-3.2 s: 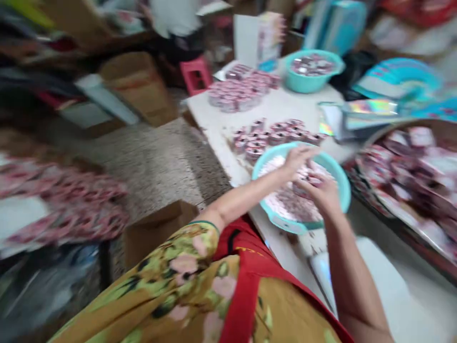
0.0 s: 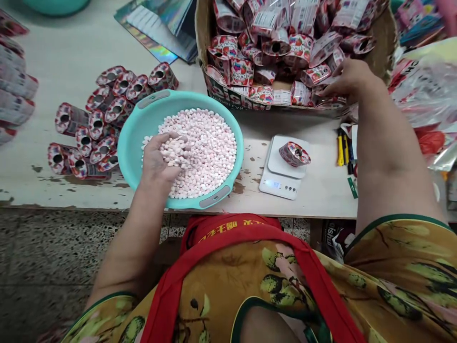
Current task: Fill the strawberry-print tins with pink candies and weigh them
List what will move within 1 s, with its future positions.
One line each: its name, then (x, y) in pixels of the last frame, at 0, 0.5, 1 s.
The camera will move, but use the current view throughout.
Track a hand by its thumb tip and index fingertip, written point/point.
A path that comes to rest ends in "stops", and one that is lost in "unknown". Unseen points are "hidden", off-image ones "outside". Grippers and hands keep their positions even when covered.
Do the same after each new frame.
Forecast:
strawberry-print tin: (329, 88) (257, 117) (199, 147)
handful of pink candies: (175, 152) (167, 151) (171, 141)
left hand: (168, 131)/(174, 137) (154, 118)/(162, 141) (139, 94)/(158, 116)
right hand: (322, 84)/(338, 83) (258, 124)/(258, 103) (182, 160)/(184, 144)

